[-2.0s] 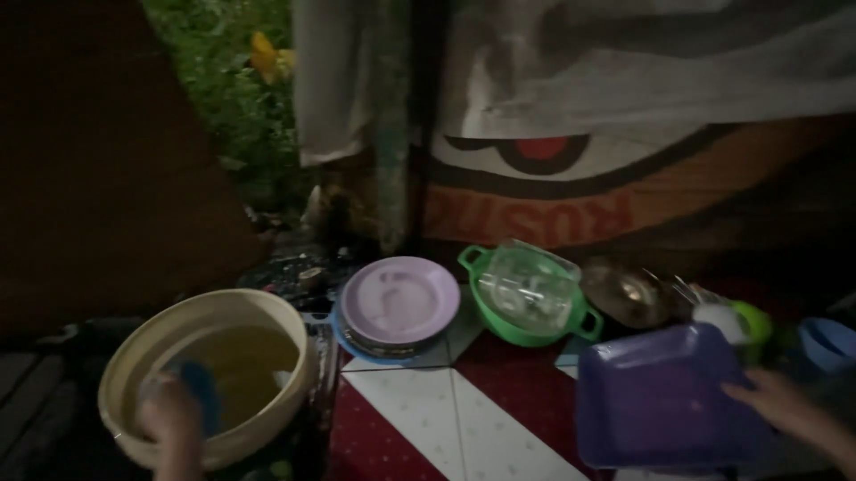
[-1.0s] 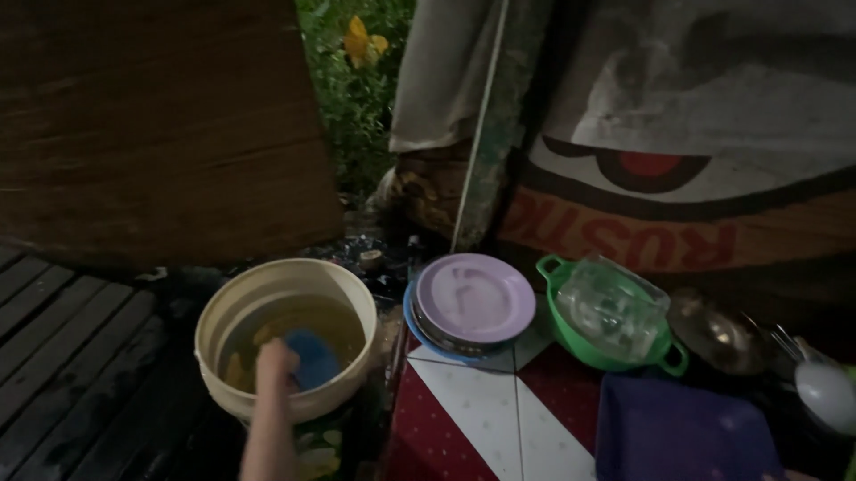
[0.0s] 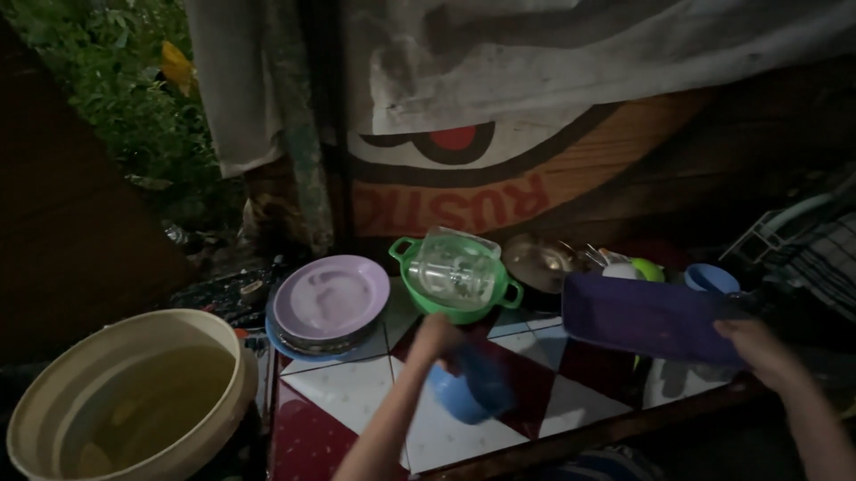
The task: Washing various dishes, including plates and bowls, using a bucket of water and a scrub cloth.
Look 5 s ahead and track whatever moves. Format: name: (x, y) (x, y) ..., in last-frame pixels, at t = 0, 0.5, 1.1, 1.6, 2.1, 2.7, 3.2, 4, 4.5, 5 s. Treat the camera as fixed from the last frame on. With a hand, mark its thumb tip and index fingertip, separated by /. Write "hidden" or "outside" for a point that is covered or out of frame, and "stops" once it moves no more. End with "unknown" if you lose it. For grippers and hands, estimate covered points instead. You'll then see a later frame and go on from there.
blue plastic bowl: (469, 383) (521, 398) (438, 385) (378, 399) (376, 401) (372, 403) (367, 407) (183, 352) (207, 329) (230, 308)
dark purple square tray: (651, 318) (667, 318) (597, 345) (555, 382) (566, 373) (561, 366) (532, 342) stops
left hand: (457, 339)/(452, 339) (479, 361)/(480, 369) (399, 372)/(399, 382) (338, 392)/(342, 401) (336, 393)/(338, 400) (331, 393)/(333, 400) (325, 396)/(331, 405) (151, 374)/(137, 360) (175, 416)/(177, 417) (194, 331)/(186, 310)
right hand: (713, 319)/(710, 327) (728, 327)/(724, 337) (642, 359)/(636, 366) (595, 367)/(589, 376) (607, 361)/(613, 369) (600, 361)/(603, 364) (605, 343)/(626, 310) (490, 310)/(485, 301) (412, 346)/(403, 342) (362, 331)/(360, 325)

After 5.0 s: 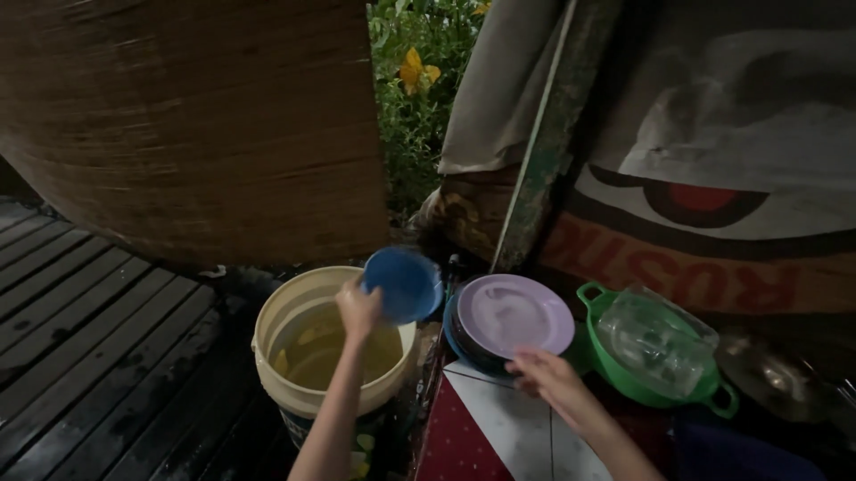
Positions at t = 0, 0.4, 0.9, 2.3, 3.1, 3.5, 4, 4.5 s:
blue plastic bowl: (403, 285) (541, 305) (622, 327) (610, 243) (581, 217) (655, 223) (663, 290) (613, 317)
lilac plastic plate: (515, 317) (515, 317) (515, 315) (525, 289) (510, 285) (541, 275) (532, 323) (516, 314)
left hand: (372, 293)/(369, 273) (495, 307)/(495, 290) (534, 361)/(540, 358) (489, 274)/(497, 279) (485, 275)/(486, 274) (524, 294)/(535, 285) (525, 363)/(538, 360) (501, 349)/(514, 343)
right hand: (521, 360)/(514, 351) (562, 328)/(554, 322) (629, 353)/(680, 346) (608, 270)/(668, 267) (575, 260)/(597, 240) (637, 264)/(648, 273) (655, 330)/(671, 316) (609, 352)/(608, 339)

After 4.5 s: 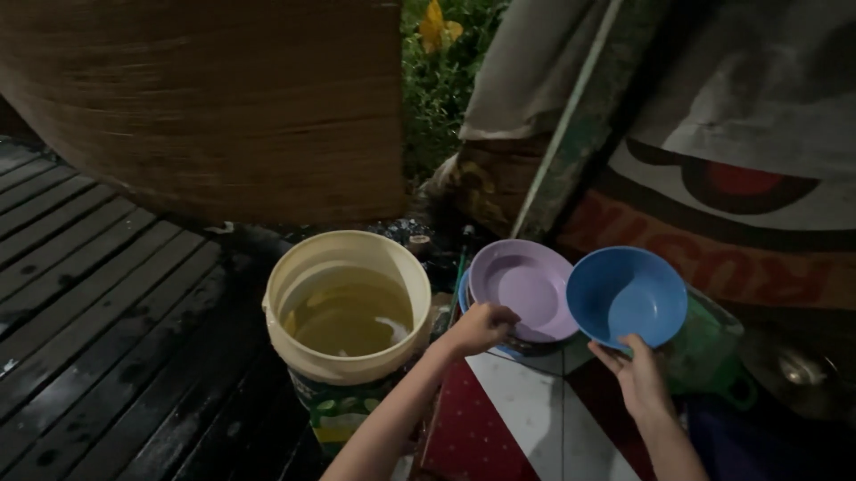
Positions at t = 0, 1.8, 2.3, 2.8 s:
left hand: (508, 325)/(520, 319) (462, 254)/(462, 252) (467, 264)/(457, 251) (465, 265)/(454, 255)

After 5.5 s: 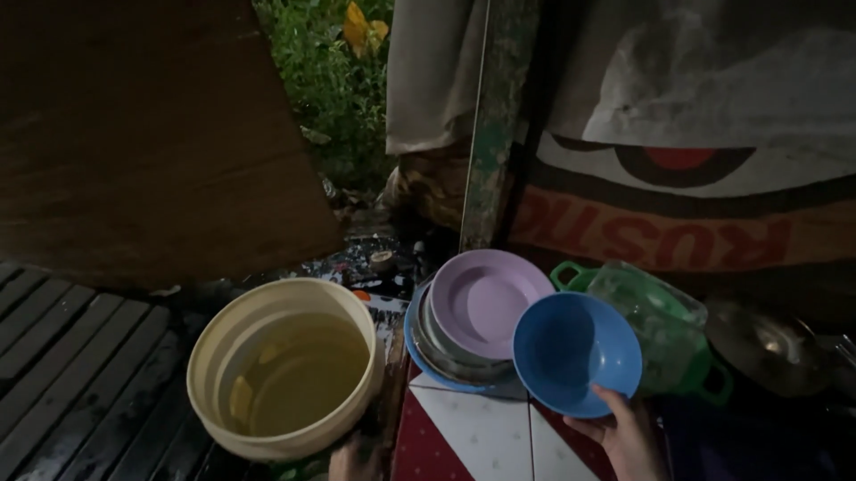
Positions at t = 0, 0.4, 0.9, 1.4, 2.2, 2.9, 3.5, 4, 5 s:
blue plastic bowl: (576, 354) (568, 363) (605, 368) (627, 392) (559, 437) (535, 423) (375, 309) (254, 412) (254, 412)
lilac plastic plate: (491, 303) (491, 303) (491, 303) (491, 303) (491, 303) (491, 303) (491, 303) (491, 303) (524, 322)
green water hose: hidden (378, 330) (430, 231) (423, 375) (435, 385) (426, 385) (403, 356) (419, 368) (411, 382)
left hand: (376, 443)/(373, 443) (380, 323)/(384, 326) (433, 237)/(429, 230) (494, 365)/(480, 364) (520, 390)/(493, 384) (505, 388)/(471, 383) (411, 355)/(420, 345) (440, 367)/(429, 387) (481, 356)/(455, 383)
right hand: (598, 376)/(610, 361) (585, 371)/(587, 351) (603, 364)/(599, 349) (605, 369)/(603, 353) (586, 412)/(621, 375) (585, 416)/(612, 358) (432, 300)/(435, 295) (445, 350)/(445, 339) (543, 364)/(532, 357)

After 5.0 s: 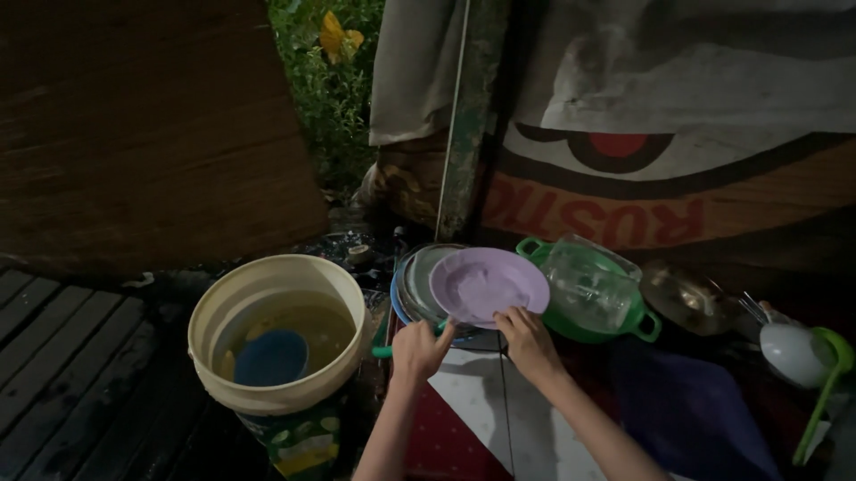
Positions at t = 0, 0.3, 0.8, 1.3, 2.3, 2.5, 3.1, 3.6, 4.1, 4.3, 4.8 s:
lilac plastic plate: (490, 286) (480, 286) (486, 284) (477, 280) (472, 260) (455, 266) (491, 263) (484, 279) (490, 256) (497, 255) (502, 263)
green water hose: (392, 350) (392, 351) (389, 351) (392, 349) (396, 330) (395, 327) (394, 331) (399, 330) (396, 331) stops
left hand: (453, 323)/(431, 350) (454, 324)/(430, 350) (447, 317)/(429, 345) (459, 317)/(436, 345) (456, 285)/(444, 314) (452, 278)/(440, 307) (452, 282)/(440, 315) (472, 298)/(452, 321) (466, 300)/(447, 325) (465, 301)/(443, 330) (460, 305)/(438, 334)
right hand: (507, 331)/(497, 325) (485, 333)/(479, 330) (492, 320)/(493, 332) (481, 328)/(482, 330) (504, 257)/(517, 252) (480, 278)/(487, 272) (538, 261)/(536, 262) (538, 275)/(519, 279) (502, 294)/(489, 293) (503, 301)/(496, 301) (498, 303)/(500, 304)

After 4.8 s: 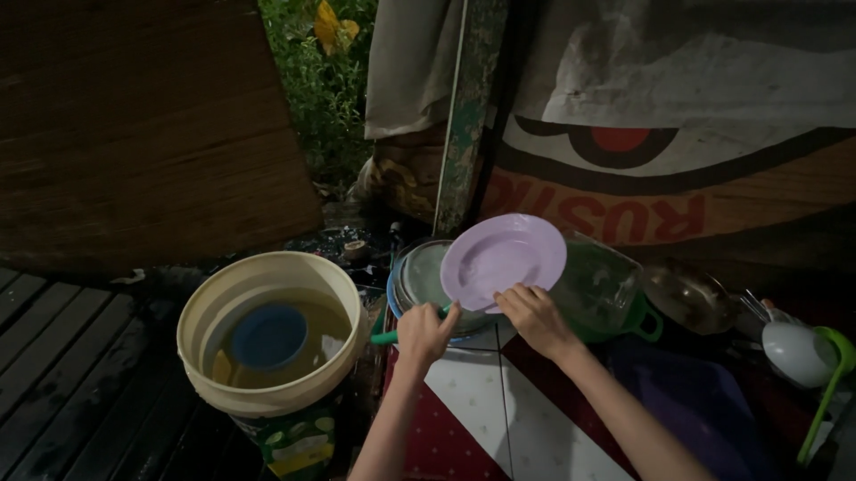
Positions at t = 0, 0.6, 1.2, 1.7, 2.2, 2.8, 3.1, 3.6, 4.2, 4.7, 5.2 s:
lilac plastic plate: (503, 262) (515, 256) (572, 235) (753, 339) (689, 411) (684, 384) stops
green water hose: (391, 337) (391, 338) (391, 339) (381, 343) (380, 346) (401, 317) (401, 326) (406, 321) stops
clear glass plate: (441, 283) (441, 283) (441, 283) (441, 283) (441, 283) (441, 283) (455, 284) (456, 284) (457, 284) (464, 273) (453, 275)
left hand: (459, 305)/(437, 334) (458, 306)/(438, 330) (454, 302)/(438, 325) (441, 306)/(419, 336) (438, 309)/(415, 339) (416, 312)/(399, 334) (416, 312)/(405, 345) stops
right hand: (498, 303)/(501, 304) (519, 298)/(516, 299) (617, 237)/(621, 235) (794, 348)/(786, 368) (623, 425)/(654, 428) (447, 323)/(425, 306) (431, 293)/(437, 275) (427, 306)/(427, 287) (445, 333)/(446, 311) (473, 287)/(467, 291) (464, 308)/(452, 296)

